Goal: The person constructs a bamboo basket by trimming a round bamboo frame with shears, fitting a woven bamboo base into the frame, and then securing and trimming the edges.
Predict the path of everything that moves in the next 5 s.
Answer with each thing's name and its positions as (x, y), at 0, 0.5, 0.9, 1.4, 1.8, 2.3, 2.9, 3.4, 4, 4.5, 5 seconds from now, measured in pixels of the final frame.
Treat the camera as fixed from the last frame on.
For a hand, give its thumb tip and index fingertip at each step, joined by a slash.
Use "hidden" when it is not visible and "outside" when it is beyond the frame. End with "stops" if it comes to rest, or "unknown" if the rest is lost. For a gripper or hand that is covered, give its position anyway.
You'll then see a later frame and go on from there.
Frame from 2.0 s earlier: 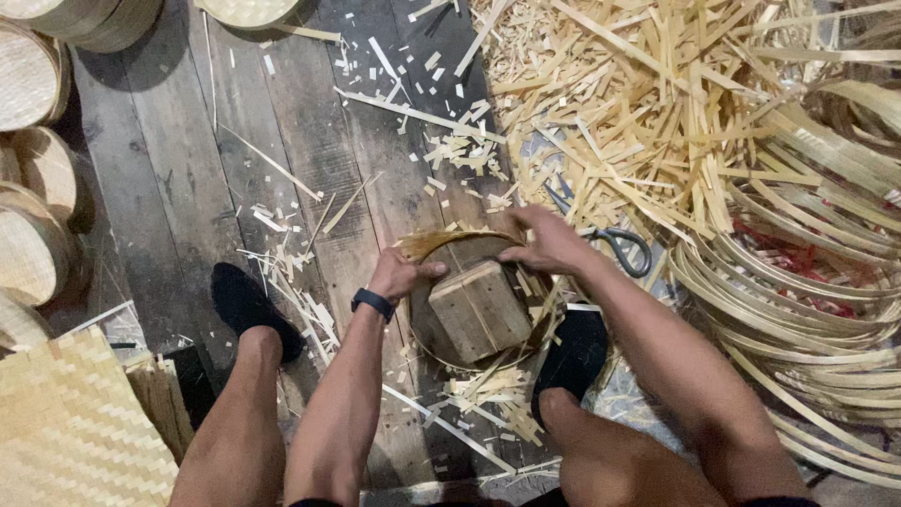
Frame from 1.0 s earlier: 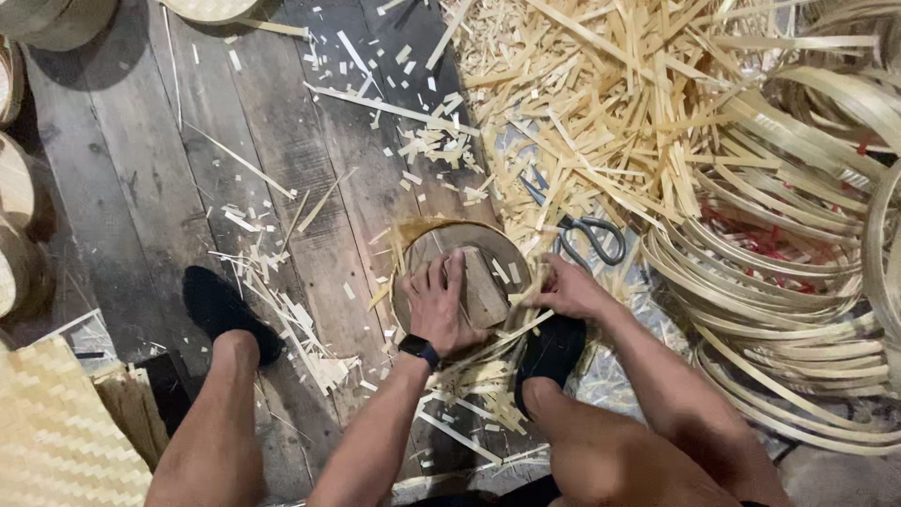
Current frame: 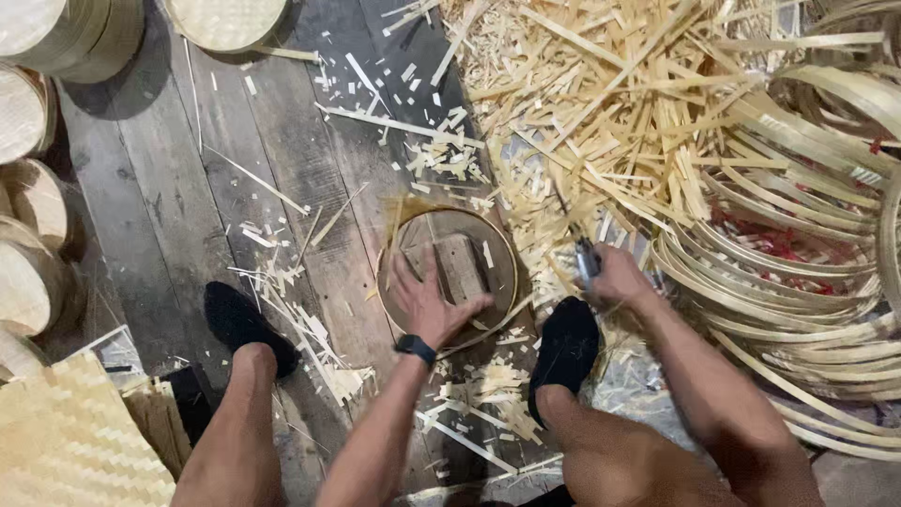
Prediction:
metal shears: (581, 245) (530, 235) (518, 223) (520, 226) (516, 229) (518, 228) (507, 231) (508, 233) (566, 221) stops
round wooden mold with block handle: (450, 275) (453, 275) (453, 276) (452, 282) (454, 285) (452, 284) (450, 291) (449, 292) (461, 298) (468, 303) (459, 304)
round woven bamboo basket: (448, 275) (452, 275) (452, 276) (450, 282) (453, 285) (451, 284) (448, 291) (448, 292) (458, 298) stops
left hand: (490, 308)/(431, 241) (495, 290)/(433, 240) (493, 301)/(440, 239) (479, 323)/(456, 246) (470, 332)/(468, 253) (477, 321)/(440, 244) (453, 328)/(456, 253) (477, 340)/(471, 263) (456, 236)/(442, 229) (477, 237)/(469, 230) (392, 289)/(391, 288)
right hand: (576, 277)/(585, 274) (541, 255)/(568, 242) (528, 245)/(561, 231) (545, 239)/(561, 231) (532, 236)/(552, 232) (536, 243)/(554, 233) (537, 237)/(549, 233) (527, 245)/(551, 238) (573, 264)/(599, 230) (521, 282)/(531, 284) (517, 295)/(527, 289)

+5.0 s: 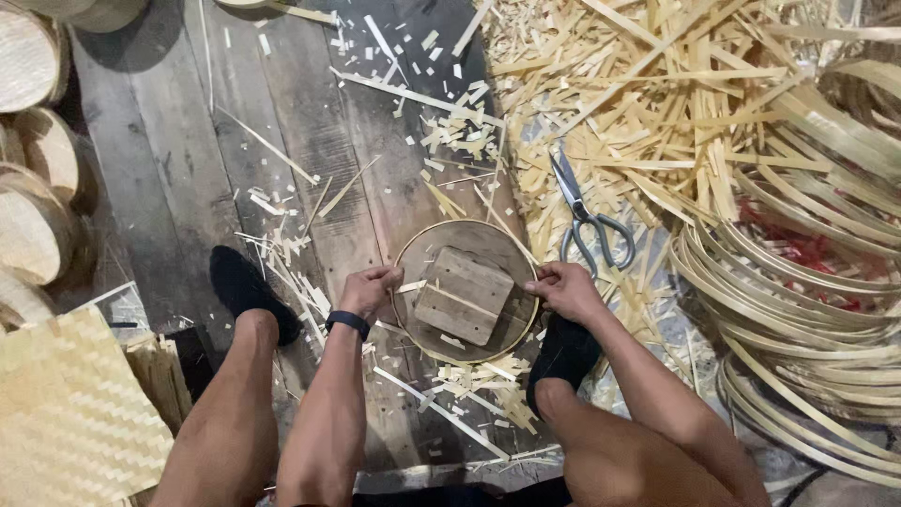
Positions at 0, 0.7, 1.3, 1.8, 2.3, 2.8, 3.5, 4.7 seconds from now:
round wooden mold with block handle: (466, 292) (466, 266) (457, 251) (494, 230) (493, 234) (502, 253) (610, 253) (476, 229)
round woven bamboo basket: (466, 292) (466, 266) (454, 252) (473, 217) (473, 221) (451, 236) (286, 39) outside
left hand: (397, 272)/(397, 271) (425, 315)/(434, 313) (410, 295)/(411, 302) (445, 289)/(427, 255) (447, 282)/(425, 249) (390, 258)/(391, 238) (248, 104)/(270, 105) (325, 286)/(313, 264)
right hand: (526, 287)/(536, 280) (530, 293)/(529, 287) (495, 305)/(549, 223) (479, 280)/(550, 191) (474, 283)/(553, 196) (510, 292)/(547, 204) (637, 280)/(635, 248) (543, 243)/(538, 245)

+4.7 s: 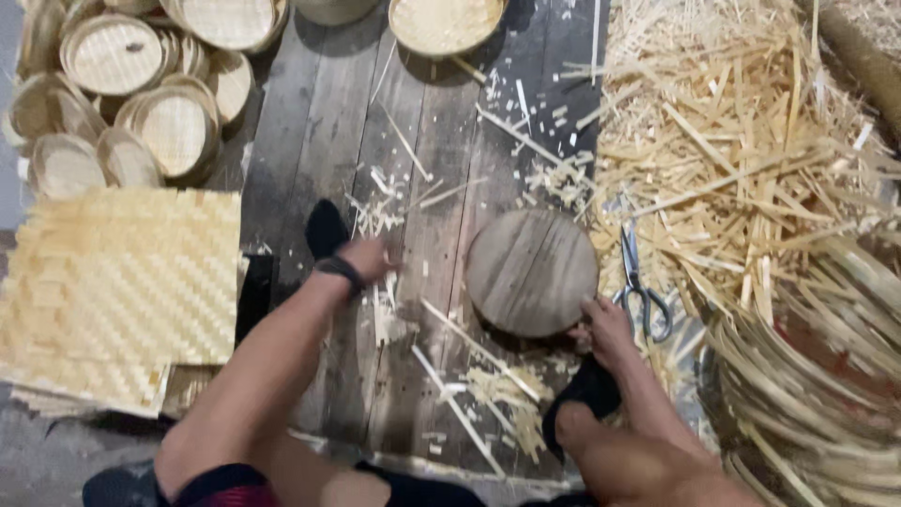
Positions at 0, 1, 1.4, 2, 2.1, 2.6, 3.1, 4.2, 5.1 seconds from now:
round wooden mold with block handle: (532, 273) (731, 353) (688, 343) (702, 351) (730, 411) (738, 425) (712, 381) (513, 261) hidden
square woven bamboo mat: (124, 277) (124, 277) (124, 277) (124, 277) (124, 277) (124, 277) (124, 277) (279, 115) (516, 260)
left hand: (399, 268)/(393, 252) (311, 421)/(303, 409) (351, 401)/(344, 382) (641, 436)/(641, 411) (555, 429)/(556, 409) (321, 427)/(317, 419) (226, 386)/(216, 378) (251, 241)/(260, 192) (455, 267)/(449, 267)
right hand: (584, 300)/(577, 302) (771, 407)/(789, 434) (747, 425)/(758, 447) (735, 441)/(743, 455) (735, 452)/(741, 463) (729, 453)/(737, 467) (758, 423)/(763, 434) (549, 312)/(542, 336) (574, 285)/(581, 282)

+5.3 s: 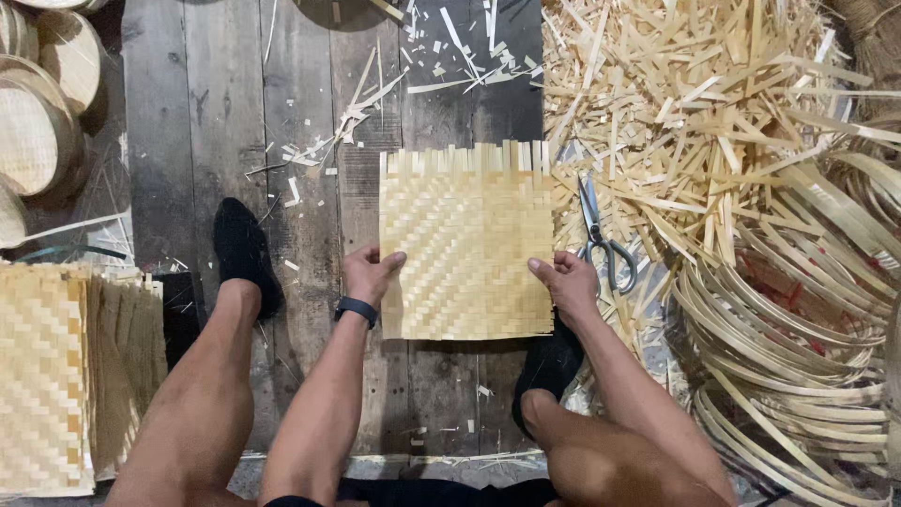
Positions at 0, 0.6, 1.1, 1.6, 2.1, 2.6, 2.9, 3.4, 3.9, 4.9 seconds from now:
square woven bamboo mat: (467, 244) (463, 233) (468, 235) (476, 222) (480, 233) stops
thin bamboo hoop: outside outside outside outside outside (583, 205) (552, 236) (559, 303) (555, 273) (475, 152)
left hand: (402, 255)/(392, 249) (453, 302)/(477, 266) (465, 329)/(489, 264) (463, 315)/(489, 253) (510, 251)/(502, 196) (450, 181)/(467, 213) (437, 217)/(439, 257) (471, 240)/(473, 281) (458, 232)/(471, 273) (330, 207)/(358, 248)
right hand: (533, 263)/(540, 259) (528, 261)/(534, 255) (531, 257)/(545, 258) outside outside (787, 185)/(729, 201) (727, 208)/(708, 178) (520, 257)/(583, 269) (592, 198)/(624, 241) (609, 258)/(564, 286)

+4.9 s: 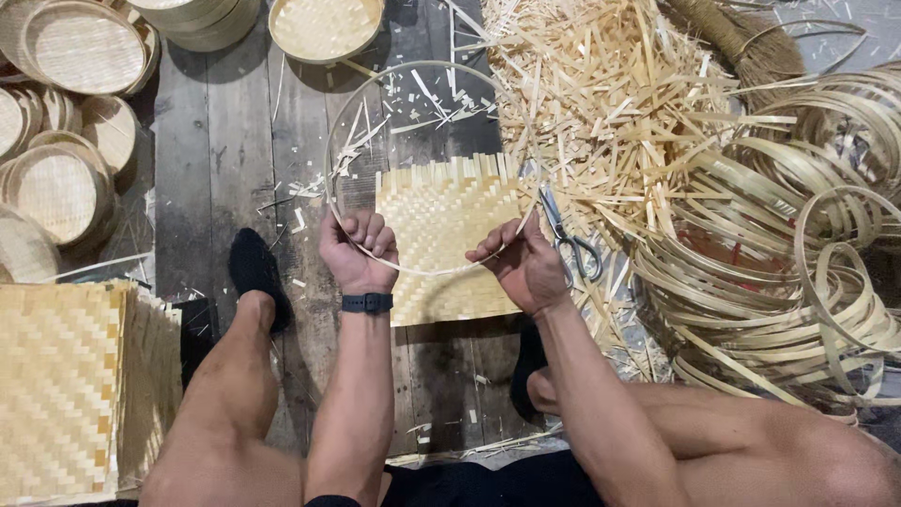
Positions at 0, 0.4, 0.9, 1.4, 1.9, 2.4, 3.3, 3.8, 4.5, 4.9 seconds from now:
thin bamboo hoop: (434, 168) (426, 181) (410, 176) (458, 227) (470, 244) (466, 275) (438, 220) (445, 245) (447, 252) (446, 254)
left hand: (324, 205)/(347, 232) (328, 215)/(349, 240) (333, 229)/(353, 253) (346, 216)/(365, 237) (370, 219)/(377, 245) (384, 206)/(382, 234) (344, 235)/(358, 249) (377, 241)/(376, 245) (388, 260)/(380, 256) (386, 264)/(380, 260)
right hand: (537, 213)/(507, 238) (530, 219)/(507, 253) (508, 236)/(478, 269) (551, 170)/(524, 196) (560, 180)/(550, 224) (529, 202)/(543, 239) (520, 211)/(517, 201) (509, 240)/(513, 233) stops

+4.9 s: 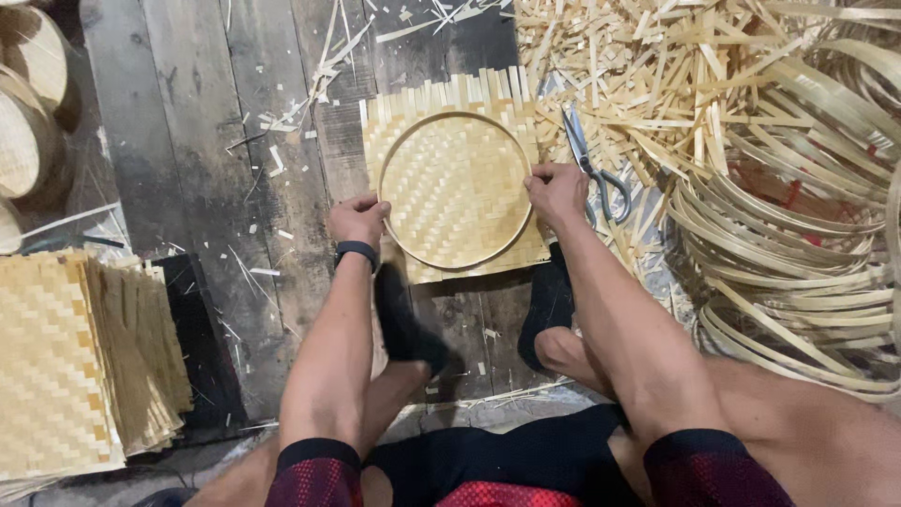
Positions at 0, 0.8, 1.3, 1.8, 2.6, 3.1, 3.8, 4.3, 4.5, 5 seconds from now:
square woven bamboo mat: (455, 177) (455, 177) (455, 177) (450, 170) (452, 165) (458, 180) (452, 192) (447, 199) (444, 197) (450, 202)
left hand: (386, 205)/(378, 199) (385, 212)/(377, 209) (425, 145)/(411, 126) (445, 114)/(443, 103) (442, 105)/(440, 106) (449, 107)/(449, 108) (449, 101)/(436, 129) (418, 102)/(412, 104) (371, 136)/(368, 137) (376, 154)/(380, 170)
right hand: (529, 179)/(534, 169) (532, 187)/(538, 180) (448, 275)/(432, 203) (456, 254)/(435, 206) (431, 254)/(428, 214) (465, 116)/(466, 99) (497, 118)/(498, 159) (423, 107)/(427, 93) (392, 126)/(408, 122) (375, 128)/(418, 137)

